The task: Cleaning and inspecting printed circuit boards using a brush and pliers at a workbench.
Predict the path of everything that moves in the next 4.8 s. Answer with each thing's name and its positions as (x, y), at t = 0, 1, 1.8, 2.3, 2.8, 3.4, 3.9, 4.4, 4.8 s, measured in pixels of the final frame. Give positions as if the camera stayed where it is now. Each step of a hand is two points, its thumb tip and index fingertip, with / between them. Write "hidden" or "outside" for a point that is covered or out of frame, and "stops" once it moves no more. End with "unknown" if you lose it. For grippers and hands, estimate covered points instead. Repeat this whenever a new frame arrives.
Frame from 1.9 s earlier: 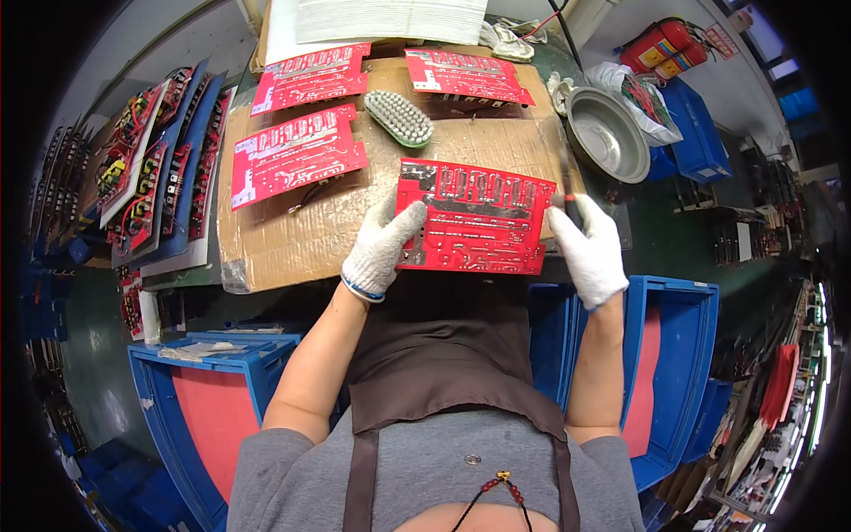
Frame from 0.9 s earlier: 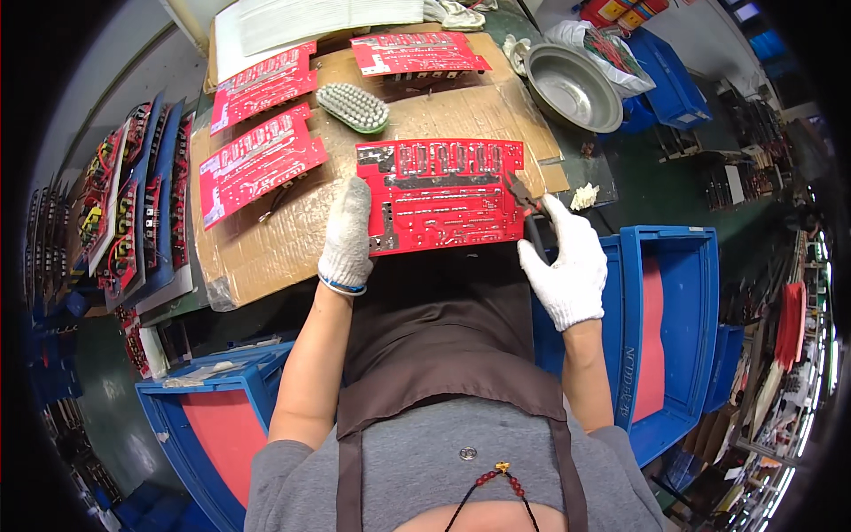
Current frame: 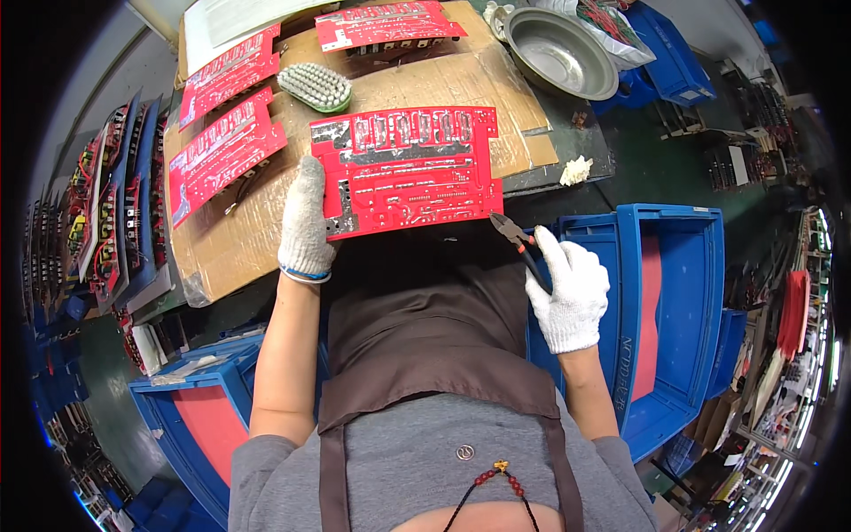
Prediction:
red circuit board: (406, 170) (406, 169) (413, 163) (412, 163) (412, 168) (411, 174) (408, 168) (252, 206) (276, 214)
black-handled cutting pliers: (524, 249) (534, 239) (499, 245) (422, 249) (520, 215) (529, 167) (545, 164) (517, 154) (501, 109)
left hand: (306, 162)/(329, 153) (305, 162)/(328, 153) (309, 162)/(332, 155) (316, 160)/(342, 153) (333, 163)/(346, 150) (332, 169)/(343, 152) (325, 164)/(337, 151) (168, 243)/(188, 221) (182, 243)/(200, 225)
right hand: (531, 278)/(536, 233) (539, 275)/(542, 227) (511, 277)/(514, 224) (453, 278)/(440, 224) (519, 248)/(538, 202) (524, 206)/(544, 161) (529, 195)/(551, 166) (506, 189)/(532, 153) (381, 124)/(392, 76)

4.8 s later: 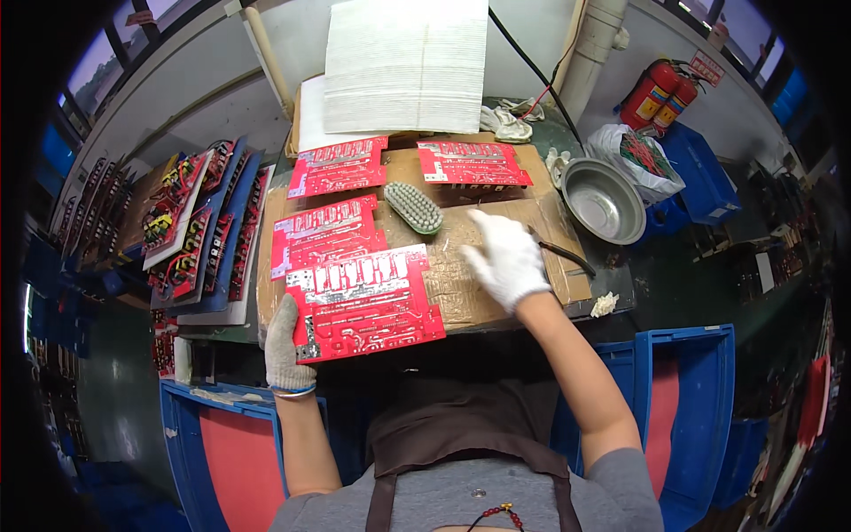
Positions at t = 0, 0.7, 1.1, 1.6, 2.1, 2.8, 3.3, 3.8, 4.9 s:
red circuit board: (364, 302) (414, 283) (465, 258) (473, 262) (485, 255) (477, 253) (478, 255) (486, 254) (483, 262)
green scrub brush with white bristles: (414, 207) (587, 268) (585, 267) (610, 197) (610, 200) (491, 222) (427, 230) (404, 253) (453, 258)
left hand: (280, 295)/(295, 287) (333, 271)/(352, 261) (403, 248)/(411, 242) (411, 268)/(414, 264) (430, 273)/(438, 260) (423, 267)/(443, 258) (405, 264)/(449, 252) (389, 273)/(418, 265) (424, 283)/(434, 288)
right hand: (462, 253)/(475, 215) (563, 291)/(571, 269) (568, 280)/(582, 249) (614, 201)/(614, 172) (611, 198)/(604, 176) (479, 220)/(474, 205) (437, 229)/(432, 210) (406, 256)/(405, 248) (461, 250)/(463, 233)

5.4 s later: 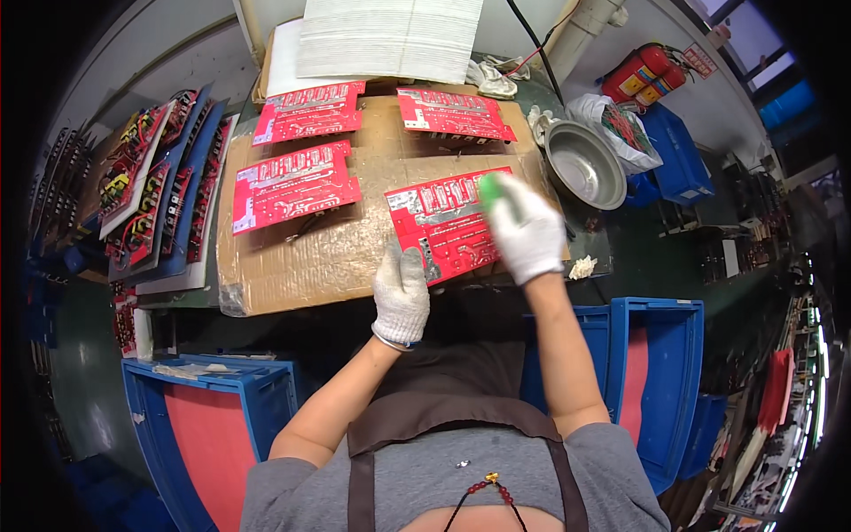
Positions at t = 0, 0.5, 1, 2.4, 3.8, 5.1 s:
green scrub brush with white bristles: (497, 201) (451, 244) (473, 226) (492, 212) (476, 209) (535, 184)
left hand: (410, 251)/(411, 242) (415, 253)/(411, 237) (416, 253)/(413, 235) (418, 257)/(414, 236) (417, 259)/(417, 240) (374, 227)/(415, 229)
right hand: (481, 209)/(480, 187) (476, 241)/(474, 213) (472, 230)/(471, 203) (483, 221)/(480, 197) (482, 248)/(446, 219) (530, 187)/(528, 160)

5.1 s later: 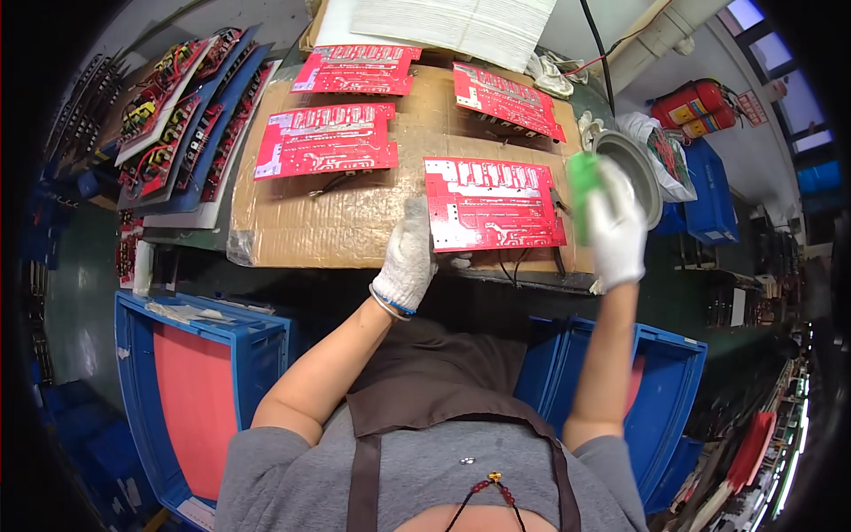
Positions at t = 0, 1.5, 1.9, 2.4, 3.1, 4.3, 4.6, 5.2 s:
red circuit board: (493, 205) (496, 199) (501, 192) (503, 208) (500, 211) (498, 220) (505, 233) (505, 234)
green scrub brush with white bristles: (585, 193) (509, 221) (540, 210) (491, 193) (497, 160) (533, 212) (547, 266) (548, 259)
left hand: (413, 197)/(454, 209) (425, 208)/(462, 206) (439, 178)/(479, 184) (470, 223)/(466, 194) (412, 190)/(472, 195) (438, 186)/(469, 211) (449, 222)/(462, 220) (444, 237)/(456, 239)
right hand: (580, 195)/(583, 167) (503, 224)/(491, 213) (535, 205)/(513, 188) (504, 195)/(489, 177) (497, 165)/(493, 150) (522, 215)/(527, 198) (530, 272)/(538, 250) (534, 275)/(539, 253)

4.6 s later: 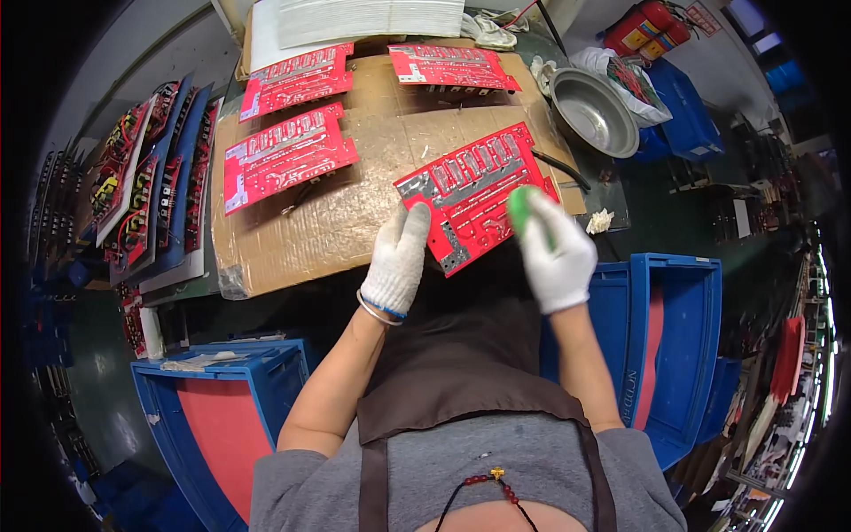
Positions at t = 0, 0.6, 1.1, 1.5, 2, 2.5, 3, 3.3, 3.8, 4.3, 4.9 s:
red circuit board: (475, 197) (475, 198) (472, 195) (472, 198) (477, 190) (474, 190) (464, 193) (471, 190) (469, 185) (466, 182) (472, 186)
green scrub brush with white bristles: (525, 217) (525, 209) (461, 230) (494, 196) (558, 183) (570, 185) (497, 147) (531, 142) (444, 221) (558, 183) (584, 116)
left hand: (415, 203)/(429, 197) (414, 219)/(429, 218) (414, 227)/(423, 213) (424, 227)/(430, 212) (413, 194)/(420, 185) (413, 192)/(419, 183) (403, 196)/(409, 193) (407, 198)/(413, 194) (396, 192)/(407, 185) (396, 181)/(407, 181) (399, 181)/(407, 184)
right hand: (511, 228)/(512, 204) (516, 229)/(513, 207) (477, 241)/(474, 217) (506, 209)/(508, 185) (562, 176)/(564, 157) (572, 179)/(577, 159) (467, 166)/(456, 145) (518, 145)/(511, 128) (452, 235)/(445, 212) (551, 187)/(551, 169) (575, 95)/(576, 87)

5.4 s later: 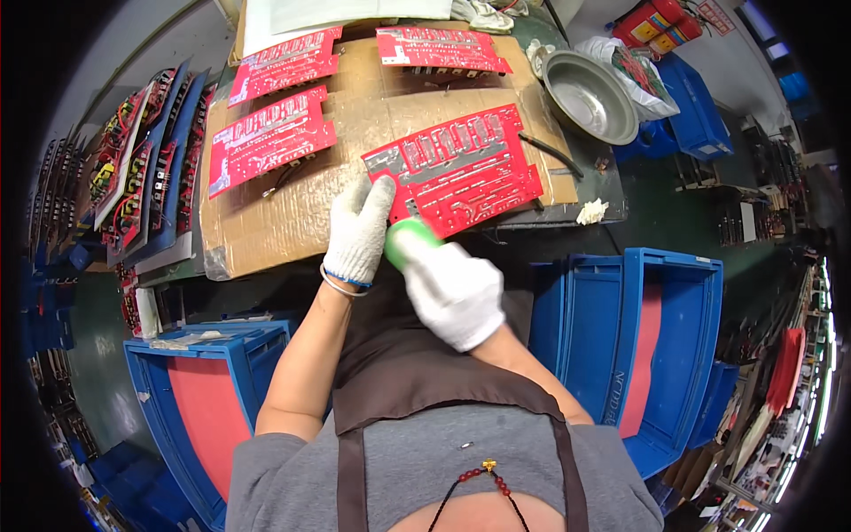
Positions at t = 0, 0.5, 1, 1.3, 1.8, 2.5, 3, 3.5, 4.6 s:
green scrub brush with white bristles: (414, 249) (507, 194) (497, 175) (500, 153) (408, 201) (543, 215) (433, 222) (438, 205) (503, 172)
right hand: (433, 250)/(428, 221) (485, 213)/(484, 186) (481, 195)/(480, 167) (480, 165)/(478, 141) (438, 199)/(435, 170) (546, 216)/(550, 193) (444, 235)/(438, 208) (459, 205)/(452, 179) (491, 195)/(466, 178)

